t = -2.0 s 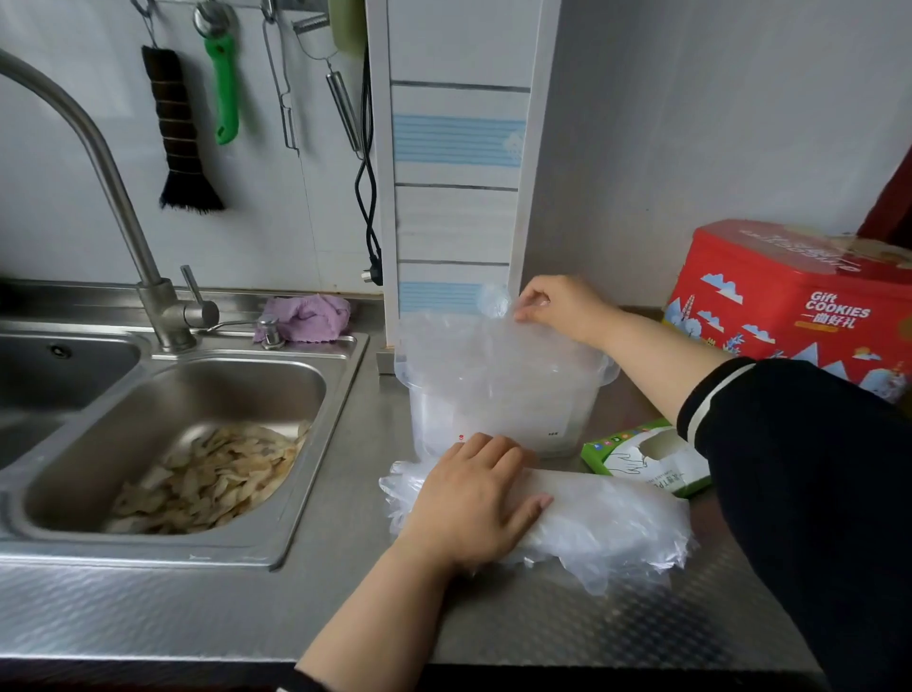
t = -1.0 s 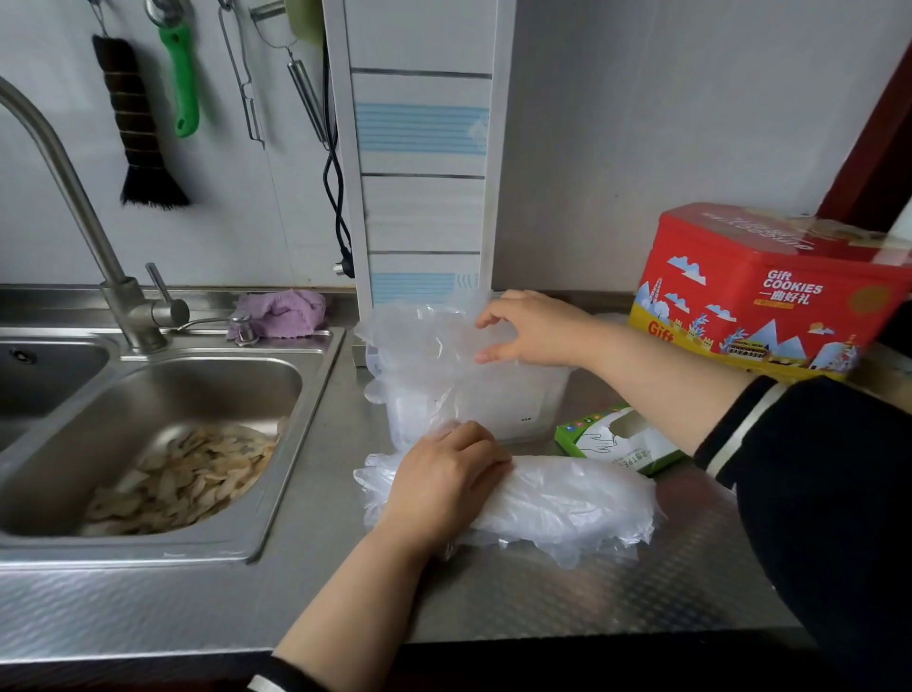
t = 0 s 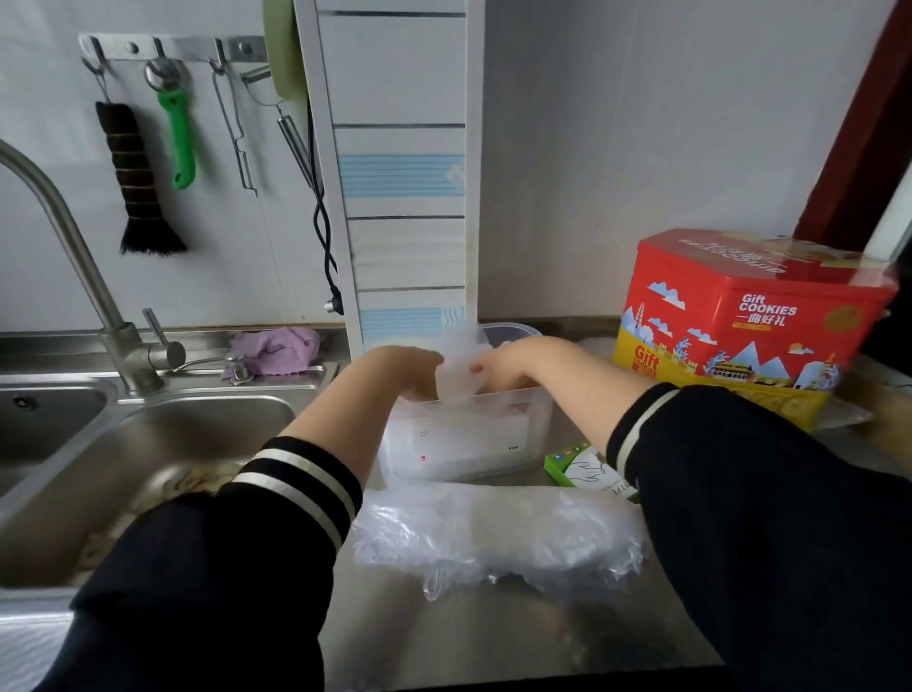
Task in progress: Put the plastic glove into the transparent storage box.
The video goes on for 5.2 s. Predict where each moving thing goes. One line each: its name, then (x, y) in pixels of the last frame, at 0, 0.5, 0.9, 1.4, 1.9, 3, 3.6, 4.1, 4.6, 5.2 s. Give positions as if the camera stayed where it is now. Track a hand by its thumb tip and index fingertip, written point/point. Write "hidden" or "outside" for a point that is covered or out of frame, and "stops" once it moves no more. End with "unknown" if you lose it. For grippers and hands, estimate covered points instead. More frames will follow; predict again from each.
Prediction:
clear plastic glove: hidden hidden hidden hidden (503, 523) (530, 467) (486, 334) (456, 372) (454, 379) (460, 390)
left hand: (440, 390)/(443, 349) (420, 372)/(424, 363) (459, 356)/(465, 352) (518, 521)/(518, 515) (469, 473)/(466, 493) (512, 418)/(525, 421) (496, 270)/(485, 275) (478, 329)/(467, 323) (490, 364)/(487, 343) (508, 390)/(495, 365)
right hand: (477, 398)/(480, 375) (489, 359)/(479, 365) (510, 371)/(509, 385) (556, 483)/(553, 484) (524, 525)/(538, 469) (549, 488)/(562, 469) (547, 491)/(555, 476) stops

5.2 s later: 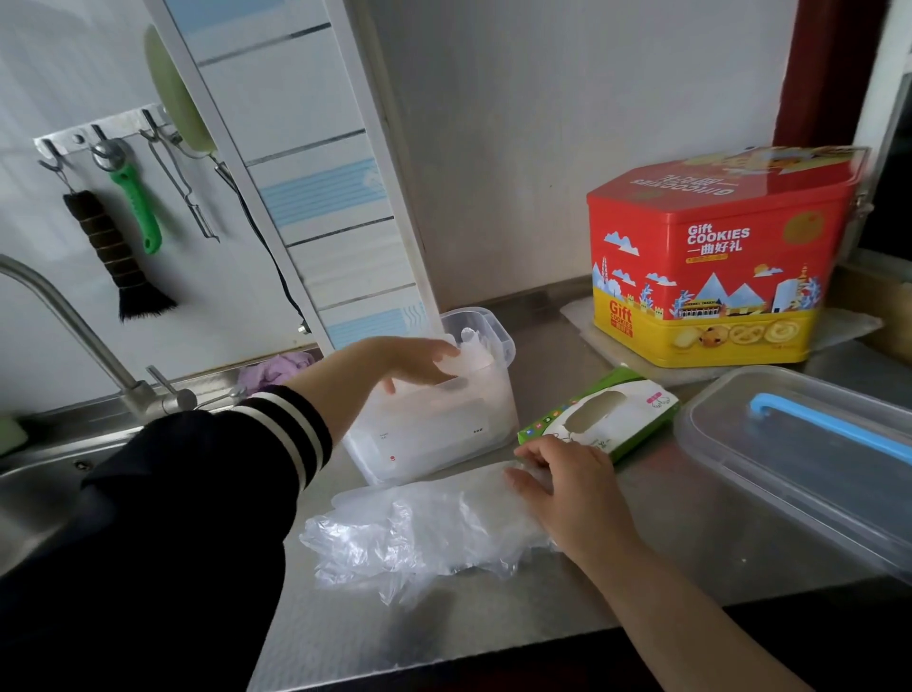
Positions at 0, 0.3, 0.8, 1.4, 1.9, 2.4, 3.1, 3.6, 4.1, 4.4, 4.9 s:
clear plastic glove: hidden hidden (489, 497) (479, 469) (439, 420) (425, 361) (400, 369) (397, 375) (412, 376) (424, 383) (415, 371)
clear plastic glove: hidden hidden hidden hidden hidden (435, 487) (429, 492) (433, 490) (426, 501) (432, 503) (430, 508)
left hand: (466, 376)/(458, 353) (416, 318)/(430, 321) (516, 555)/(501, 445) (463, 434)/(468, 441) (449, 357)/(434, 356) (444, 322)/(432, 296) (434, 314)/(430, 315) (403, 346)/(375, 349) (418, 356)/(422, 343) (410, 386)/(455, 345) (414, 360)/(436, 326)
right hand: (500, 469)/(515, 454) (489, 491)/(495, 461) (502, 463)/(514, 477) (501, 459)/(510, 435) (506, 460)/(517, 433) (501, 462)/(505, 434) (502, 469)/(505, 441) (500, 470)/(506, 442) (497, 474)/(505, 444) (495, 473)/(507, 444) (489, 474)/(500, 448)

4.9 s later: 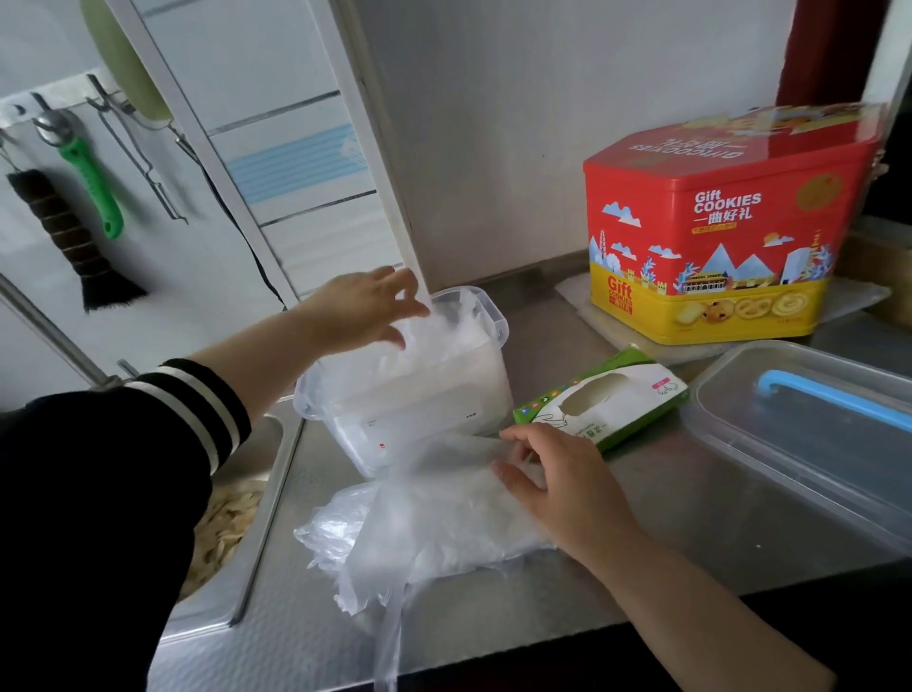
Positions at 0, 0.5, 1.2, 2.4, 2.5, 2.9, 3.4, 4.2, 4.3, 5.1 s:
clear plastic glove: (428, 502) (431, 505) (441, 413) (430, 357) (421, 364) hidden hidden hidden hidden hidden
clear plastic glove: hidden hidden hidden hidden hidden hidden (470, 489) (470, 474) (471, 478) (465, 436)
left hand: (405, 344)/(428, 308) (499, 466)/(494, 389) (415, 352)/(403, 336) (431, 368)/(446, 332) (431, 357)/(435, 328) (462, 338)/(464, 338) (487, 428)/(483, 432) (487, 402)/(465, 444) (498, 419)/(452, 439) (460, 357)/(470, 329)
right hand: (490, 464)/(500, 436) (513, 444)/(515, 444) (510, 447)/(539, 382) (508, 448)/(512, 405) (508, 449)/(503, 426) (489, 490)/(487, 477) (504, 441)/(514, 422) (545, 429)/(543, 426) (557, 432)/(541, 408) (560, 433)/(547, 380)

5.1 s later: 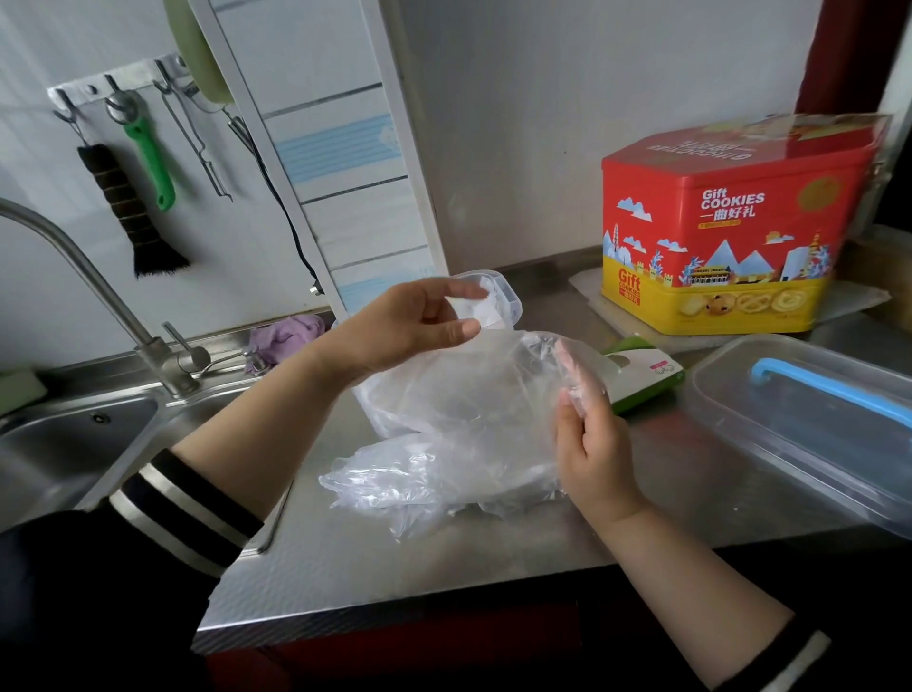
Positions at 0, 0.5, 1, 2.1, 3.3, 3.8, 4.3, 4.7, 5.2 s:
clear plastic glove: (477, 392) (463, 409) (437, 295) (436, 331) hidden hidden hidden hidden hidden
clear plastic glove: hidden hidden (470, 448) (472, 508) (458, 412) (406, 306) (433, 328) (431, 320) (429, 338)
left hand: (477, 321)/(487, 300) (510, 357)/(511, 364) (431, 226)/(430, 231) (476, 331)/(465, 325) (466, 361)/(469, 370) (342, 303)/(340, 275) (391, 309)/(379, 317) (415, 315)/(390, 283) (389, 349)/(406, 339)
right hand: (561, 394)/(553, 347) (554, 394)/(531, 382) (541, 391)/(528, 387) (508, 419)/(511, 393) (502, 382)/(515, 352) (471, 263)/(478, 252) (474, 289)/(475, 278) (445, 274)/(448, 256) (462, 350)/(438, 331)

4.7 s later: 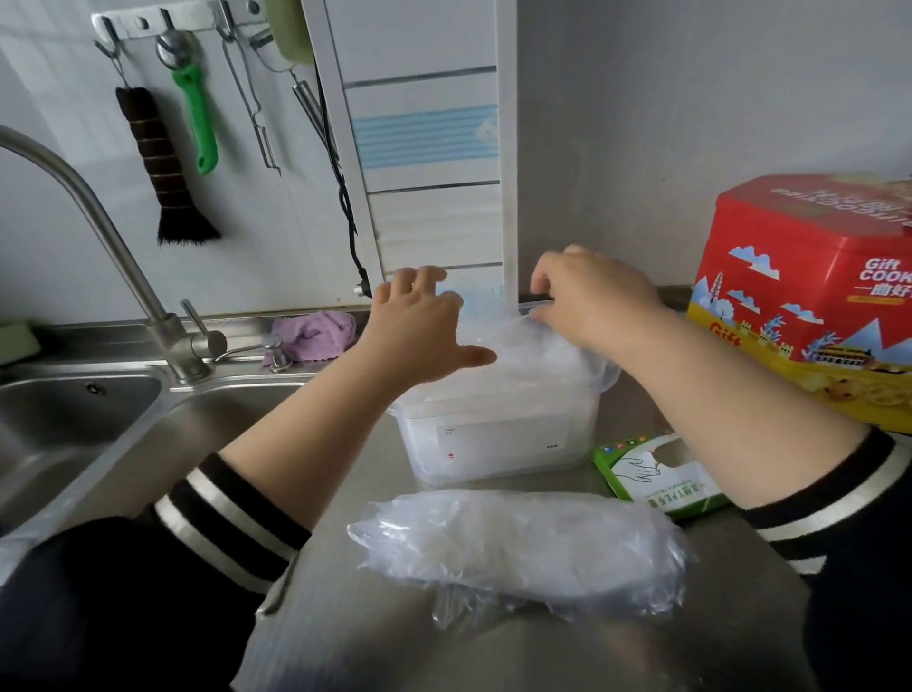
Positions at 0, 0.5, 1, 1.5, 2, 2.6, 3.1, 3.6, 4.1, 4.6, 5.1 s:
clear plastic glove: (506, 357) (489, 371) (491, 370) hidden hidden hidden hidden hidden hidden hidden hidden
clear plastic glove: hidden hidden hidden (568, 536) (555, 440) (490, 319) (478, 362) (473, 374) hidden hidden hidden
clear plastic glove: hidden hidden hidden hidden hidden hidden hidden hidden (532, 524) (481, 369) (470, 356)
left hand: (491, 350)/(461, 304) (443, 377)/(459, 365) (471, 352)/(464, 318) (565, 566)/(556, 504) (509, 430)/(515, 432) (395, 293)/(402, 292) (424, 370)/(442, 357) (542, 517)/(529, 481) (517, 486)/(505, 490) (432, 453)/(409, 425) (446, 452)/(434, 430)
right hand: (534, 307)/(538, 285) (530, 394)/(499, 364) (513, 339)/(515, 333) (580, 556)/(577, 529) (600, 399)/(584, 395) (553, 264)/(535, 259) (508, 374)/(502, 373) (556, 357)/(547, 343) (540, 500)/(540, 491) (533, 262)/(525, 266) (522, 318)/(511, 309)

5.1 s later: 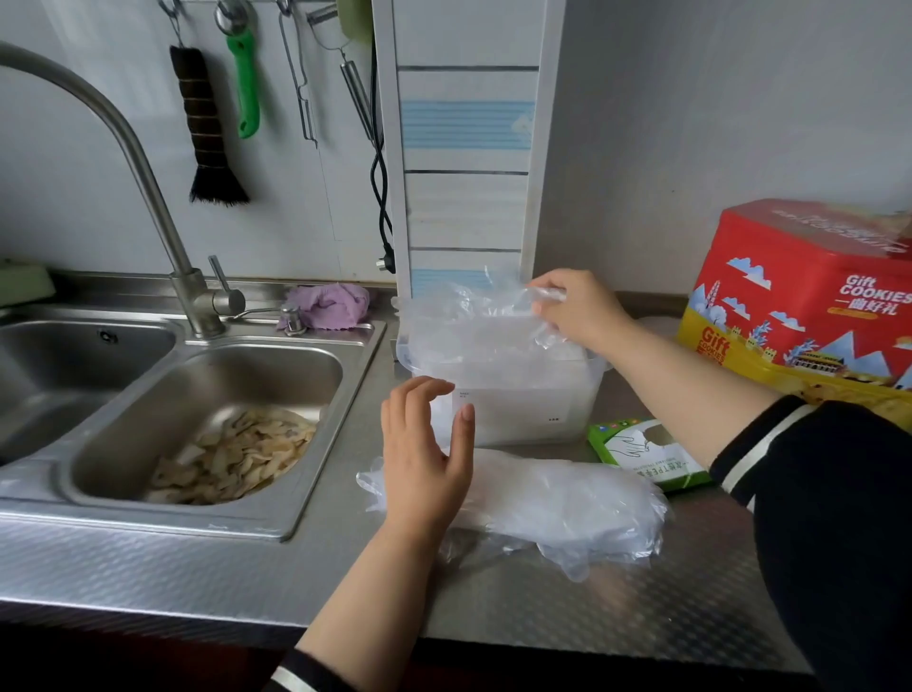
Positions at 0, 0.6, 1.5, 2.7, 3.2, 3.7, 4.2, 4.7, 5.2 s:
clear plastic glove: hidden hidden hidden (510, 351) (526, 336) (520, 325) (512, 356) (510, 373) (484, 380)
left hand: (464, 405)/(453, 386) (477, 412)/(474, 409) (545, 483)/(539, 466) (466, 414)/(446, 383) (474, 412)/(460, 378) (522, 437)/(503, 386) (505, 442)/(508, 416) (507, 435)/(501, 410) (475, 407)/(451, 388)
right hand: (537, 301)/(527, 291) (549, 299)/(529, 281) (493, 301)/(497, 284) (535, 271)/(509, 260) (568, 241)/(552, 218) (494, 229)/(479, 201) (502, 308)/(506, 295) (504, 321)/(524, 262) (509, 284)/(514, 336)

